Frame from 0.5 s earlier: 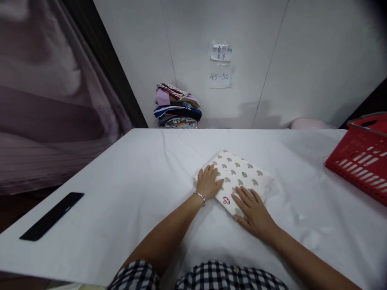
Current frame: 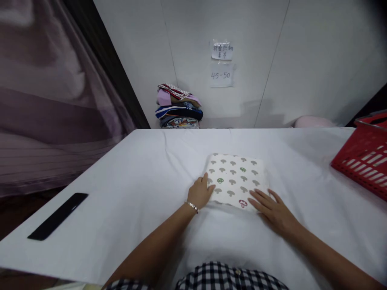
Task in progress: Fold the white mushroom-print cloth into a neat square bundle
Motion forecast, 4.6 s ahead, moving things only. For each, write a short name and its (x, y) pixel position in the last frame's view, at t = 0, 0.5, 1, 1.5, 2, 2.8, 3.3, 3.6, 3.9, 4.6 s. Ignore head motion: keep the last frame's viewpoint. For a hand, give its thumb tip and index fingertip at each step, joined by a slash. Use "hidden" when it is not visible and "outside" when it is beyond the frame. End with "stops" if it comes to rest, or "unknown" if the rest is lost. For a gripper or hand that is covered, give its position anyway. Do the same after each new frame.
left hand: (213, 185)/(207, 174) (221, 188)/(218, 175) (224, 164)/(221, 156) (221, 168)/(219, 159) (209, 184)/(204, 175) stops
right hand: (260, 210)/(247, 200) (240, 211)/(233, 194) (219, 214)/(214, 193) (224, 217)/(218, 197) (256, 203)/(252, 190) (259, 180)/(262, 182) (261, 179)/(263, 182) (260, 178)/(262, 179) (261, 176)/(261, 180) (261, 177)/(263, 175)

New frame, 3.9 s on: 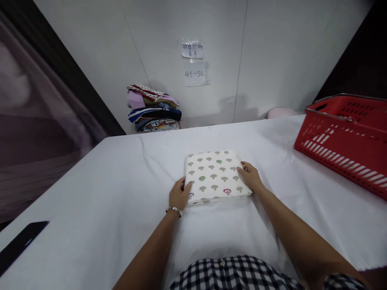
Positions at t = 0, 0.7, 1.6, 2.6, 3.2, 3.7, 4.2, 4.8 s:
right hand: (239, 168)/(240, 171) (239, 169)/(241, 167) (237, 165)/(239, 168) (209, 171)/(209, 157) (225, 159)/(228, 151) (212, 193)/(209, 178) (217, 204)/(212, 189) (218, 211)/(212, 195)

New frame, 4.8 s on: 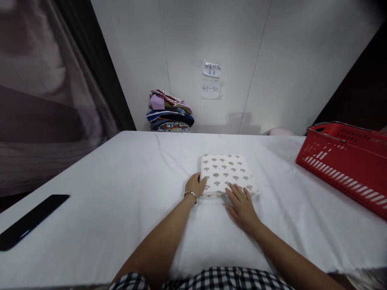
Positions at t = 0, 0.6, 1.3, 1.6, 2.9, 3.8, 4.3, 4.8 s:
left hand: (205, 178)/(203, 176) (206, 179)/(203, 177) (203, 180)/(202, 175) (204, 182)/(204, 175) (199, 187)/(191, 179) (212, 194)/(213, 190) stops
right hand: (231, 204)/(226, 189) (230, 203)/(225, 189) (229, 206)/(224, 191) (229, 206)/(224, 193) (244, 184)/(245, 176) (227, 194)/(221, 187) (236, 194)/(230, 187) (252, 175)/(253, 185)

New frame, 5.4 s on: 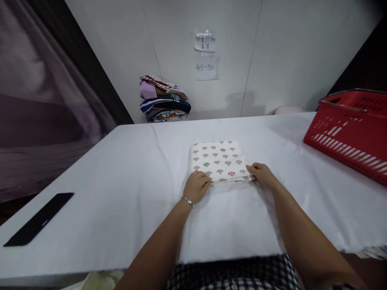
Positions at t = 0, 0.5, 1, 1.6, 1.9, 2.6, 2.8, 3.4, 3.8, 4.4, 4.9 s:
white mushroom-print cloth: (220, 161) (219, 161) (219, 161) (219, 162) (219, 162) (218, 164) (219, 166) (219, 166) (218, 167) (218, 168) (215, 169)
left hand: (211, 181)/(212, 181) (210, 182)/(211, 181) (210, 181)/(212, 180) (209, 183)/(211, 180) (210, 182)/(211, 180) (207, 184)/(208, 180) (206, 184)/(207, 181) (204, 185)/(207, 181) (204, 185)/(207, 180) (189, 179)/(194, 173) (200, 189)/(199, 186)
right hand: (247, 166)/(253, 174) (248, 169)/(253, 173) (244, 177)/(239, 176) (244, 181)/(241, 178) (245, 176)/(239, 176) (239, 179)/(233, 175) (240, 175)/(234, 172) (241, 179)/(234, 175) (238, 182)/(231, 176) (227, 187)/(225, 185) (218, 188)/(215, 184)

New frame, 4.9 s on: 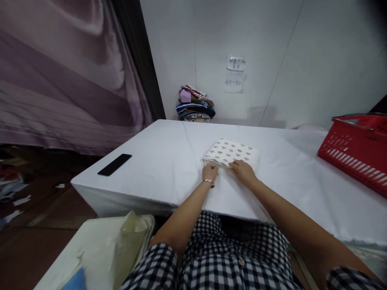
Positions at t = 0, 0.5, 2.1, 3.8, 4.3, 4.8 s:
left hand: (217, 167)/(216, 165) (223, 164)/(224, 166) (228, 164)/(226, 167) (220, 160)/(219, 163) (220, 159)/(219, 163) (216, 155)/(215, 161)
right hand: (232, 168)/(229, 166) (233, 169)/(228, 167) (228, 161)/(228, 156) (239, 157)/(240, 152) (243, 176)/(240, 168) (236, 176)/(231, 168)

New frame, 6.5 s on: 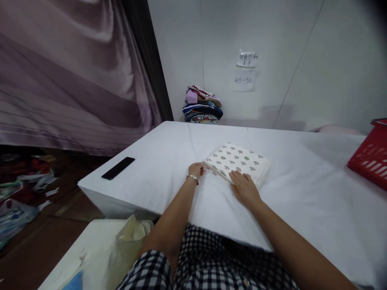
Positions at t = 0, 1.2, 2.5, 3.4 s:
white mushroom-print cloth: (237, 164) (236, 164) (233, 164) (230, 169)
right hand: (234, 184)/(229, 174) (234, 184)/(229, 174) (243, 192)/(237, 179) (252, 162)/(254, 157)

